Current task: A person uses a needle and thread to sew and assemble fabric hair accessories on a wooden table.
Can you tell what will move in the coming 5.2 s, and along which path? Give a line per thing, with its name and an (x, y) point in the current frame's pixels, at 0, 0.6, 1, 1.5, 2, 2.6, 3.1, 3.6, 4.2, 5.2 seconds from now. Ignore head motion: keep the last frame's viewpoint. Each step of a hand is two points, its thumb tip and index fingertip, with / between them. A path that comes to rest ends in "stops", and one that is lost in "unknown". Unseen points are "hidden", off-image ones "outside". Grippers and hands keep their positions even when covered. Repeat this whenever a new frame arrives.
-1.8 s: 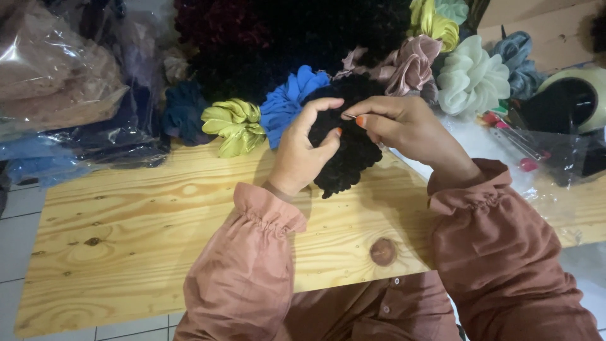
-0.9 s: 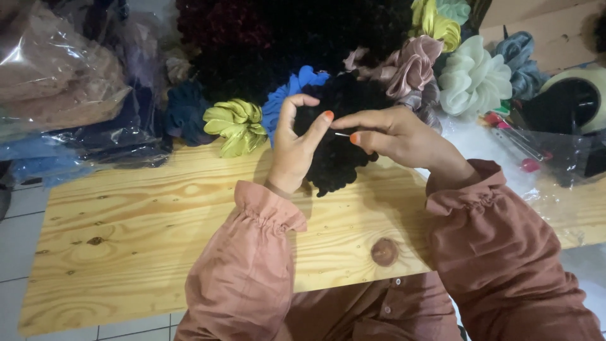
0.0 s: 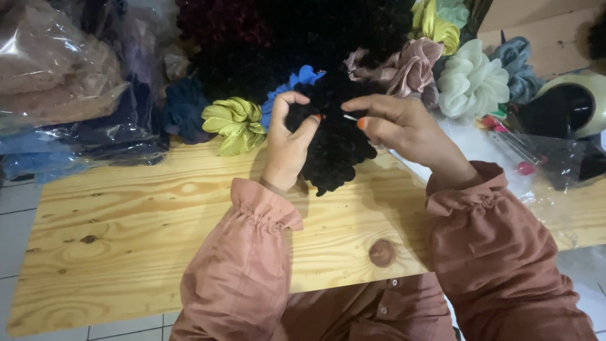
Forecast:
black ruffled scrunchie: (333, 134) (337, 139) (332, 138) (334, 140) (338, 140) (336, 135) (340, 139) (343, 143) (348, 144) (350, 145)
sewing needle: (351, 117) (341, 141) (357, 118) (350, 131) (349, 120) (362, 109) (367, 112) (358, 133) (359, 118) (363, 116)
left hand: (313, 115)/(303, 100) (329, 117)/(304, 101) (320, 115)/(303, 100) (325, 118)/(305, 104) (330, 119)/(311, 101) (319, 118)/(297, 95) (319, 131)/(307, 106) (323, 127)/(311, 120) (327, 145)/(324, 115) (340, 135)/(340, 110)
right hand: (364, 123)/(345, 107) (357, 143)/(336, 129) (367, 123)/(349, 107) (365, 133)/(343, 120) (360, 122)/(344, 114) (375, 112)/(357, 105) (381, 119)/(360, 104) (365, 132)/(347, 123) (372, 121)/(350, 103) (374, 120)/(356, 110)

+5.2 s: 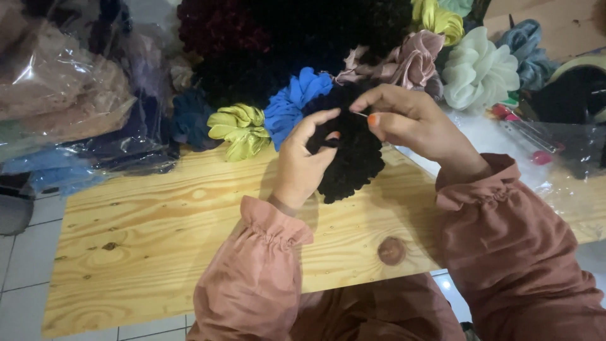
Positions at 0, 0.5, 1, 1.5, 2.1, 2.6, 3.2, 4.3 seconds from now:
black ruffled scrunchie: (350, 144) (352, 144) (342, 132) (336, 139) (341, 138) (344, 140) stops
sewing needle: (361, 114) (350, 125) (364, 110) (349, 131) (356, 126) (363, 128) (349, 122) (353, 139)
left hand: (340, 134)/(338, 110) (352, 142)/(343, 109) (329, 127)/(302, 84) (283, 111)/(312, 122) (332, 135)/(315, 114) (336, 137)/(334, 131) (339, 143)/(337, 137) (330, 133)/(325, 119)
right hand: (372, 118)/(354, 108) (363, 126)/(347, 121) (373, 113)/(354, 105) (361, 133)/(342, 121) (366, 126)/(345, 114) (374, 130)/(351, 127) (356, 125)/(339, 117) (370, 143)/(348, 126)

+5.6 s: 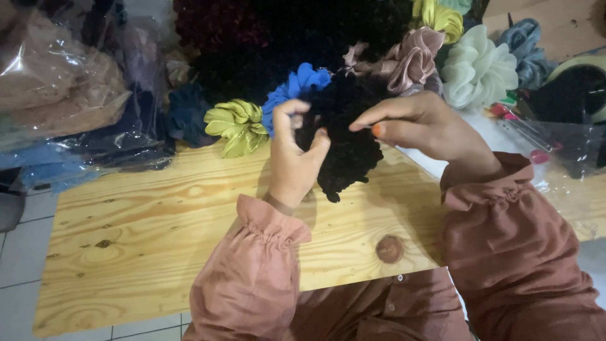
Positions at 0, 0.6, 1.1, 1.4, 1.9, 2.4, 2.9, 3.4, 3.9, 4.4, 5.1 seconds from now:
sewing needle: (366, 127) (367, 118) (360, 125) (361, 130) (363, 119) (360, 121) (370, 107) (357, 132) (357, 163) (354, 127) (373, 119)
left hand: (320, 128)/(302, 104) (329, 133)/(342, 119) (334, 128)/(330, 137) (341, 134)/(330, 133) (340, 133)/(346, 116) (346, 135)/(346, 116) (324, 125)/(311, 97) (320, 117)/(316, 113) (335, 133)/(316, 114) (339, 142)/(321, 112) (330, 135)/(313, 101)
right hand: (377, 130)/(358, 125) (378, 121)/(356, 112) (373, 126)/(348, 119) (373, 131)/(349, 125) (378, 121)/(355, 117) (375, 122)/(354, 119) (384, 114)/(364, 102) (371, 132)/(343, 116) (372, 159)/(336, 133) (364, 127)/(363, 142) (389, 121)/(371, 114)

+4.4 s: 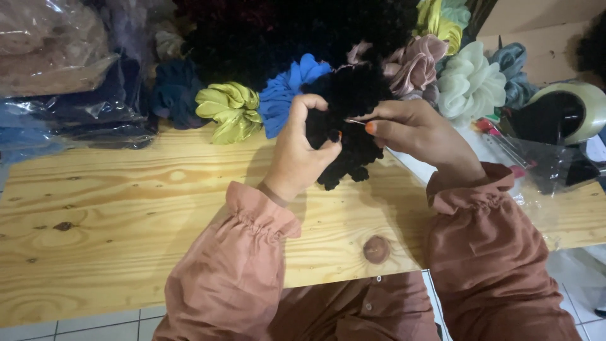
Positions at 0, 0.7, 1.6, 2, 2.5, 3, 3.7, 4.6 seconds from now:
sewing needle: (358, 122) (380, 116) (366, 115) (369, 111) (365, 116) (363, 117) (362, 122) (364, 116)
left hand: (339, 137)/(325, 103) (332, 128)/(320, 91) (343, 136)/(329, 107) (341, 137)/(348, 124) (341, 126)/(350, 111) (341, 131)/(347, 90) (335, 133)/(343, 88) (330, 128)/(327, 77)
right hand: (368, 123)/(365, 138) (395, 119)/(378, 110) (382, 122)/(357, 104) (386, 116)/(358, 99) (379, 120)/(354, 105) (378, 121)/(354, 110) (378, 127)/(354, 116) (379, 119)/(359, 113)

